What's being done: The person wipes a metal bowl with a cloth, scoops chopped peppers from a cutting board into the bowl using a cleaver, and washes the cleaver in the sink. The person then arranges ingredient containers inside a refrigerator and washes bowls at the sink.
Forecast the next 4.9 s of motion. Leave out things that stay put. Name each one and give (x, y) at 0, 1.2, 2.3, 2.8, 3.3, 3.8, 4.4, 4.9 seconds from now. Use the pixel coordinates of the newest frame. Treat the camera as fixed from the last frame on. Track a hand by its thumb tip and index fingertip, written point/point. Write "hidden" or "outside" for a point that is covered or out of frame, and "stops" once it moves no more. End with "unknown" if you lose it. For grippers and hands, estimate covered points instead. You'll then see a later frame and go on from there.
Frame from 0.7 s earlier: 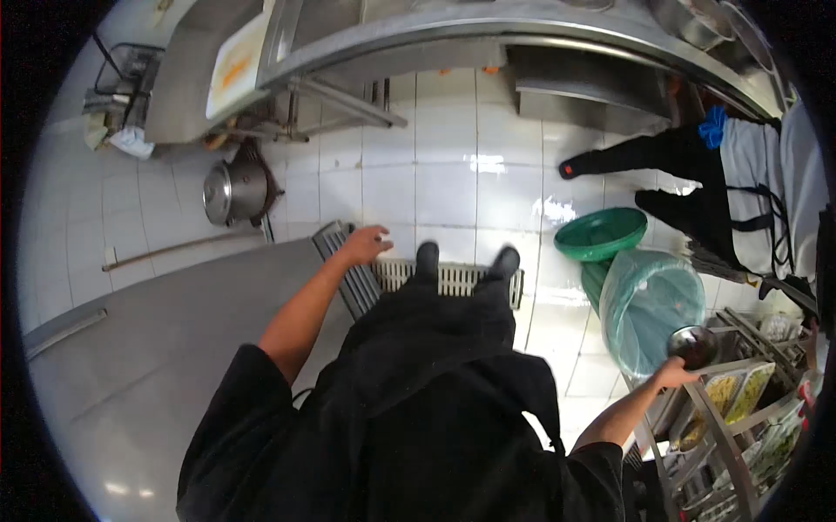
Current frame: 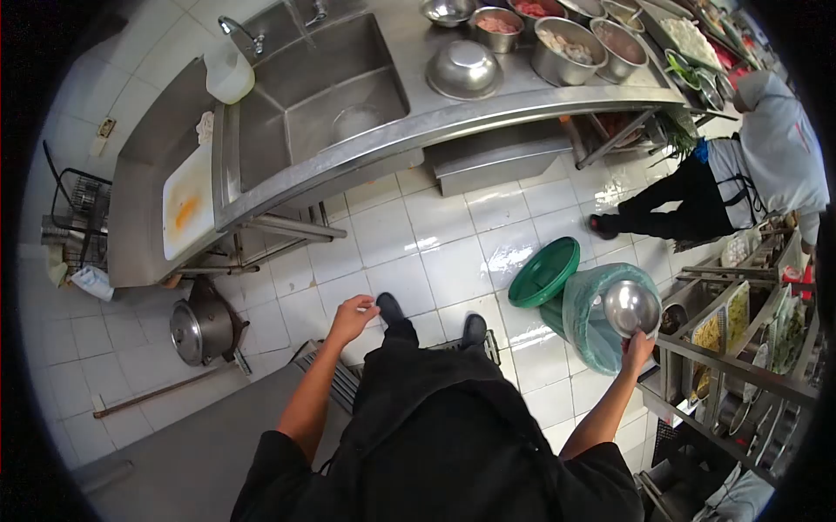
shallow stainless steel bowl: (632, 308) (324, 86) (354, 67) (358, 74) (445, 67) outside hidden hidden
left hand: (378, 309)/(374, 300) (277, 129)/(280, 129) (337, 49)/(341, 44) (323, 118)/(318, 124) (353, 76)/(350, 78) (350, 87)/(345, 87) (361, 120)/(356, 122) (332, 128)/(331, 129)
right hand: (638, 328)/(642, 325) (326, 60)/(331, 59) (365, 88)/(376, 106) (358, 74)/(366, 64) (480, 49)/(488, 41) unknown

